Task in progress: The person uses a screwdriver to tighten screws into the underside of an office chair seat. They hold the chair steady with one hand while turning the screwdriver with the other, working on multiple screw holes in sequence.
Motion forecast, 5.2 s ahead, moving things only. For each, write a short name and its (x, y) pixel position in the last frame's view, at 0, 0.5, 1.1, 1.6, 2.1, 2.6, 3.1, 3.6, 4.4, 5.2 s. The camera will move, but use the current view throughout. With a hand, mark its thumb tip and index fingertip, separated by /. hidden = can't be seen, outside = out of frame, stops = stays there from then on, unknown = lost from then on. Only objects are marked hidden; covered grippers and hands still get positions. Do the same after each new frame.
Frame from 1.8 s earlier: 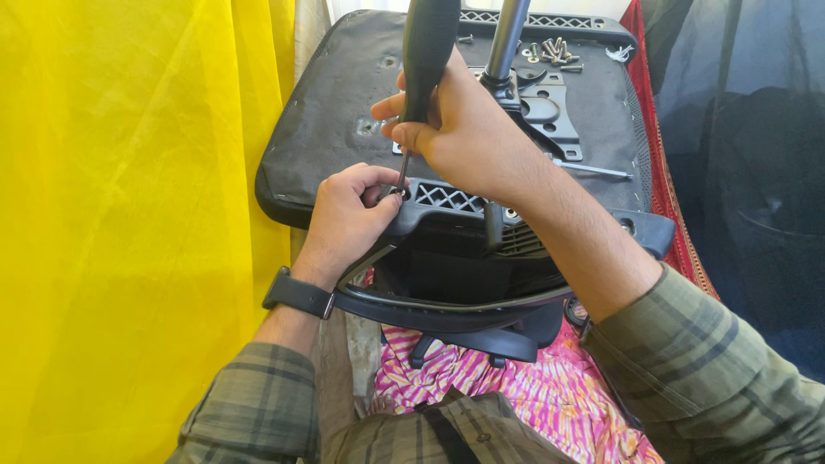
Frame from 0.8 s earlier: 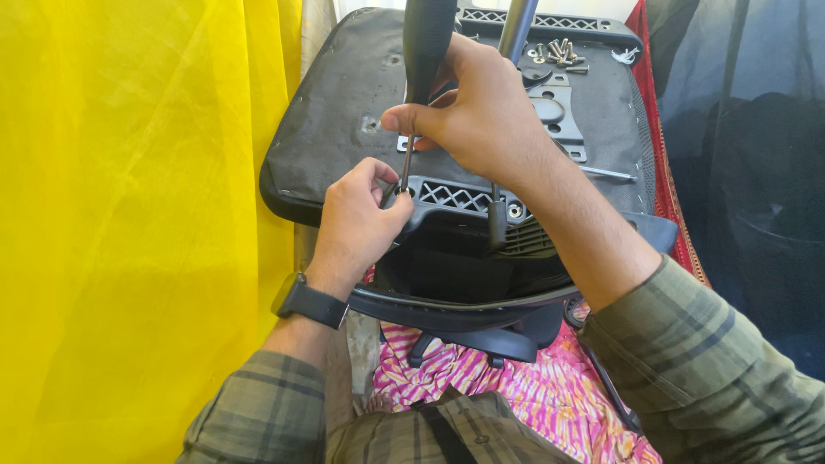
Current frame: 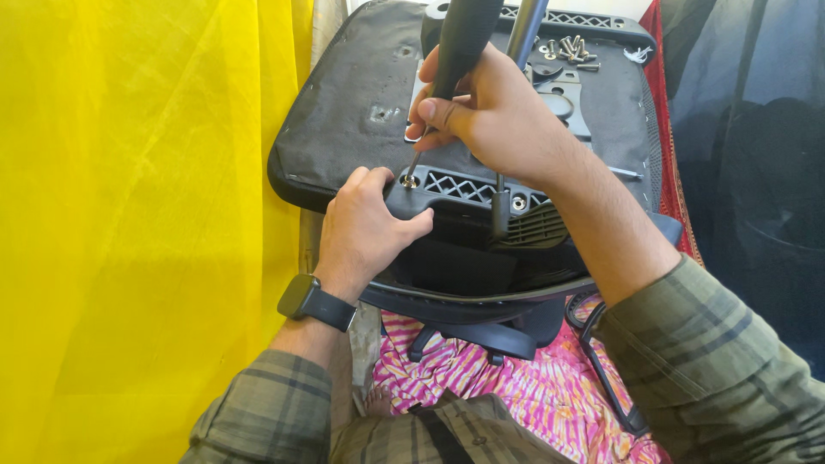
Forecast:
black-handled screwdriver: (450, 67) (462, 68) (441, 67) (451, 67) (438, 64) (404, 62) (414, 59) (418, 65) (435, 68) (439, 68)
left hand: (429, 213)/(392, 181) (365, 186)/(345, 222) (345, 183)/(323, 208) (350, 188)/(330, 214) (415, 187)/(391, 174) (424, 183)/(406, 174) (417, 183)/(410, 179) (417, 191)/(406, 171) (377, 185)/(354, 200) (343, 188)/(325, 206)
right hand: (426, 105)/(426, 77) (433, 99)/(439, 83) (412, 114)/(431, 85) (405, 104)/(431, 73) (409, 102)/(412, 82) (379, 114)/(418, 105) (389, 106)/(387, 76) (396, 116)/(402, 95) (409, 105)/(407, 102) (425, 115)/(412, 90)

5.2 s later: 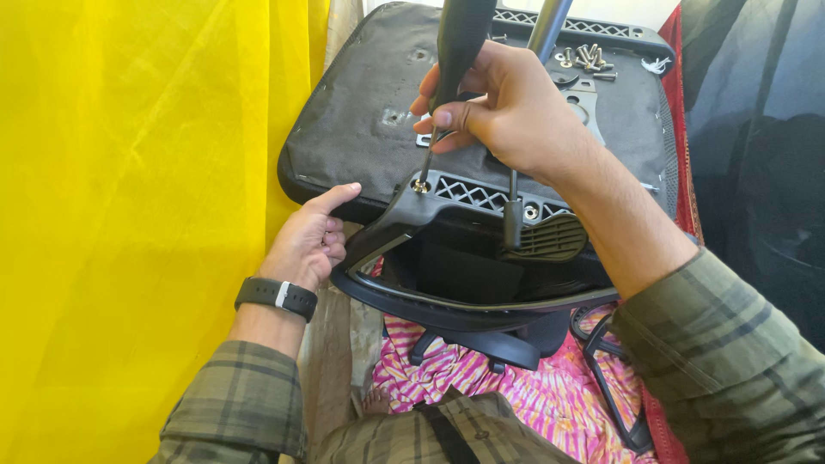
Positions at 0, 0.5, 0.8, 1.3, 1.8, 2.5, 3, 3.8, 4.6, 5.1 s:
black-handled screwdriver: (454, 70) (475, 66) (469, 68) (442, 63) (451, 62) (446, 62) (433, 67) (456, 67) (444, 63) (448, 77)
right hand: (438, 116)/(426, 91) (426, 112)/(442, 86) (434, 103)/(435, 77) (419, 110)/(419, 85) (420, 102)/(417, 65) (413, 114)/(429, 75) (416, 103)/(421, 84) (430, 92)/(420, 91) (406, 103)/(409, 92) (400, 125)/(418, 103)

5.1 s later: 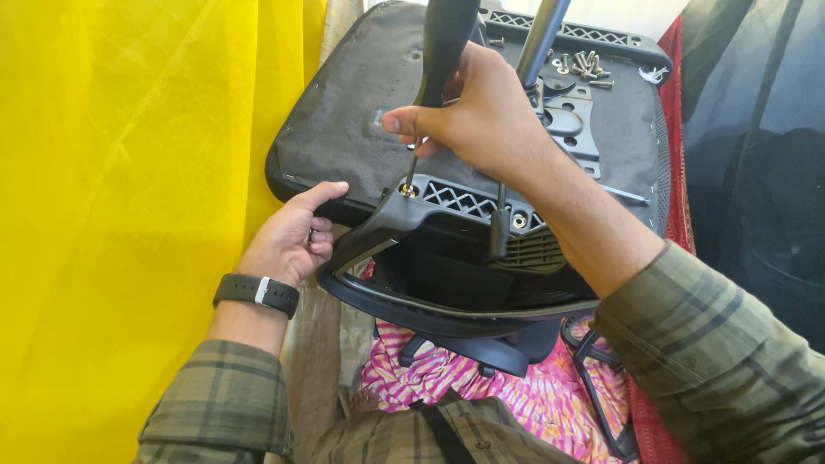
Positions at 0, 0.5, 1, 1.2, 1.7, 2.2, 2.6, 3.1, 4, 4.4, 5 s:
black-handled screwdriver: (437, 72) (426, 65) (448, 61) (445, 62) (443, 66) (409, 68) (416, 66) (419, 72) (416, 66) (425, 58) (439, 58)
left hand: (343, 185)/(322, 200) (347, 183)/(323, 202) (356, 182)/(353, 227) (357, 188)/(312, 214) (417, 182)/(410, 178) (415, 183)/(414, 169) (417, 178)/(413, 170) (418, 183)/(419, 172) (425, 176)/(421, 167) (416, 169)/(419, 172) (415, 176)/(412, 166)
right hand: (389, 121)/(407, 98) (404, 88)/(392, 79) (415, 90)/(411, 74) (418, 106)/(400, 91) (395, 120)/(409, 109) (398, 128)/(386, 95) (392, 122)/(384, 91) (400, 133)/(407, 98) (391, 125)/(403, 88) (418, 105)/(396, 74) (399, 108)/(396, 81)

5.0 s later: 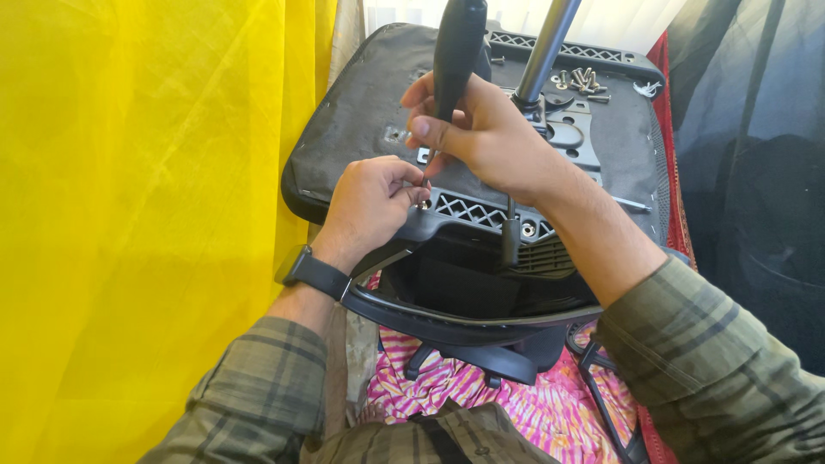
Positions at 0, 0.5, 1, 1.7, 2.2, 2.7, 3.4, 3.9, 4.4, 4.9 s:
black-handled screwdriver: (450, 82) (444, 84) (424, 89) (429, 89) (427, 88) (428, 89) (445, 86) (416, 88) (430, 88) (415, 91)
left hand: (426, 191)/(423, 181) (424, 191)/(426, 184) (422, 191)/(426, 185) (424, 195)/(430, 190) (423, 198)/(432, 192) (402, 195)/(415, 183) (427, 212)/(426, 197) (426, 203)/(424, 195) (432, 205)/(426, 198) (430, 210)/(419, 197)
right hand: (413, 128)/(409, 104) (407, 134)/(421, 118) (418, 137)/(402, 115) (420, 137)/(403, 113) (404, 144)/(405, 109) (431, 139)/(403, 105) (411, 141)/(426, 93) (416, 133)/(398, 115) (404, 138)/(422, 106) (414, 139)/(410, 106)

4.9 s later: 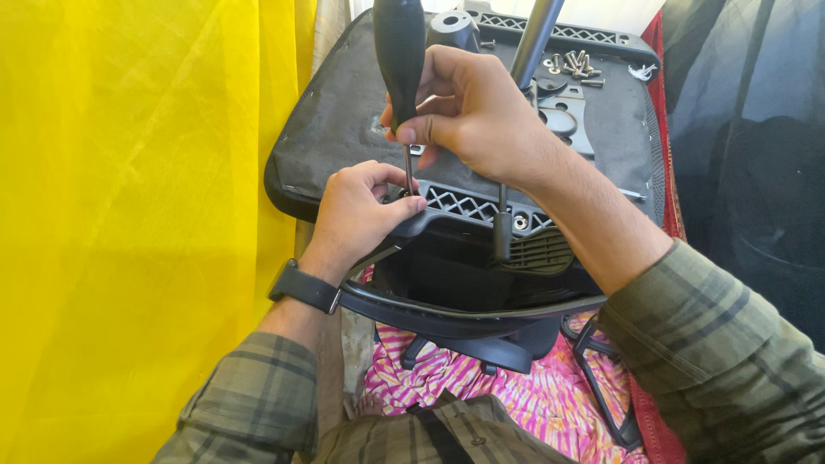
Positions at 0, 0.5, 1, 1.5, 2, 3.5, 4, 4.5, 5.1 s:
black-handled screwdriver: (402, 80) (414, 78) (421, 78) (421, 73) (411, 79) (424, 77) (401, 83) (413, 72) (417, 80)
left hand: (422, 204)/(411, 191) (417, 193)/(415, 184) (408, 198)/(415, 181) (420, 185)/(417, 177) (424, 167)/(419, 151) (435, 151)/(423, 146) (424, 163)/(415, 155) (420, 142)/(417, 128) (428, 155)/(422, 137)
right hand: (402, 131)/(397, 96) (389, 136)/(397, 95) (401, 139)/(402, 116) (403, 116)/(391, 96) (392, 146)/(417, 116) (414, 127)/(384, 72) (392, 138)/(408, 112) (401, 120)/(389, 85) (389, 139)/(418, 104)

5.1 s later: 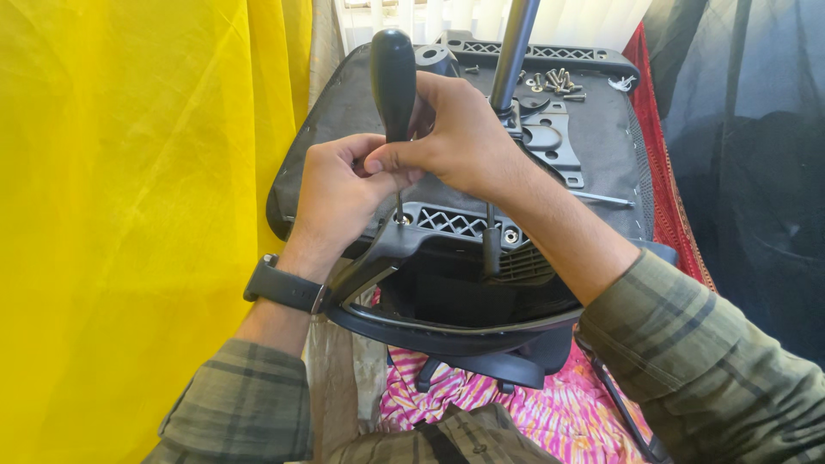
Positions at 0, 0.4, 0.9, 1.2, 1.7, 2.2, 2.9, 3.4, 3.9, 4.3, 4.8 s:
left hand: (413, 175)/(407, 159) (411, 173)/(406, 162) (404, 168)/(406, 158) (403, 172)/(404, 162) (407, 178)/(407, 172) (401, 180)/(403, 172) (403, 177)/(407, 170) (404, 181)/(409, 171) (406, 180)/(412, 174) (402, 187)/(408, 184) (400, 187)/(406, 184)
right hand: (374, 164)/(399, 130) (386, 149)/(372, 133) (371, 152)/(374, 118) (386, 154)/(382, 135) (381, 157)/(368, 135) (376, 169)/(408, 136) (368, 165)/(378, 105) (382, 163)/(397, 137) (393, 145)/(371, 125) (384, 160)/(404, 140) (388, 152)/(382, 133)

